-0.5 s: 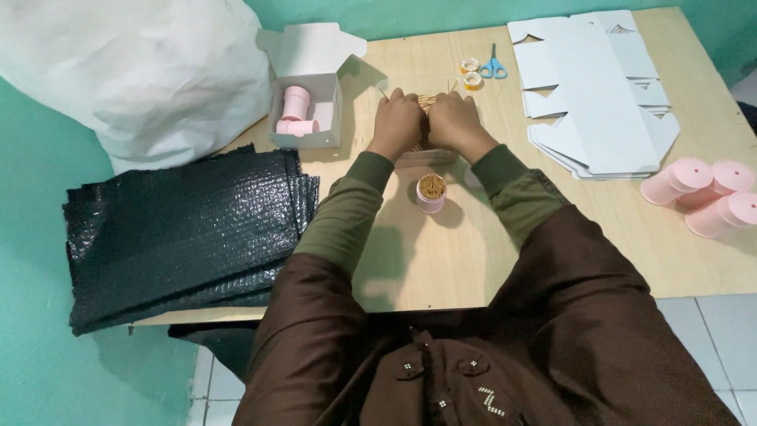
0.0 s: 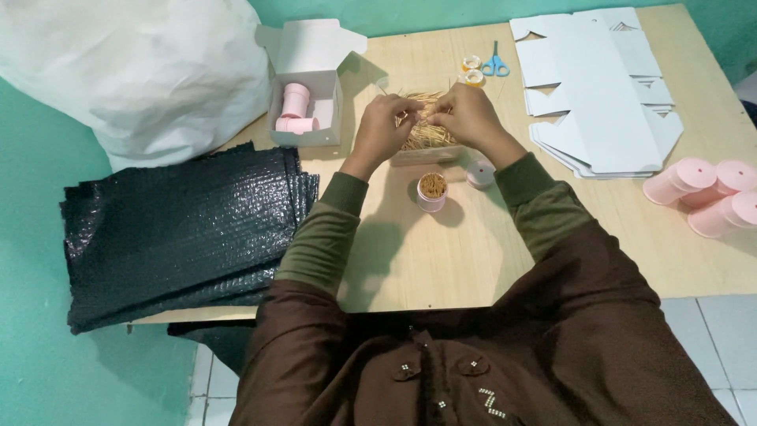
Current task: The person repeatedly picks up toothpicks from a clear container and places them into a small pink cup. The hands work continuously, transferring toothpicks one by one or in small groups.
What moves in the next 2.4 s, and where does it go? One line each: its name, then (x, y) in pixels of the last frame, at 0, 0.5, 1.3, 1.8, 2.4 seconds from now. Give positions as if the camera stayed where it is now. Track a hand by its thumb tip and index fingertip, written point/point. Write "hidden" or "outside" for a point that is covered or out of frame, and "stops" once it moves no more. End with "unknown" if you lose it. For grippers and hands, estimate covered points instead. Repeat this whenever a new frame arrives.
small bunch of toothpicks: (425, 110) (426, 113) (425, 107) (428, 105) (433, 154)
left hand: (417, 119)/(421, 110) (428, 122)/(425, 113) (423, 110)/(428, 115) (430, 116)/(423, 95) (439, 168)/(428, 119)
right hand: (431, 122)/(433, 118) (429, 115)/(429, 108) (437, 94)/(430, 81) (433, 89)/(427, 83) (435, 147)/(429, 121)

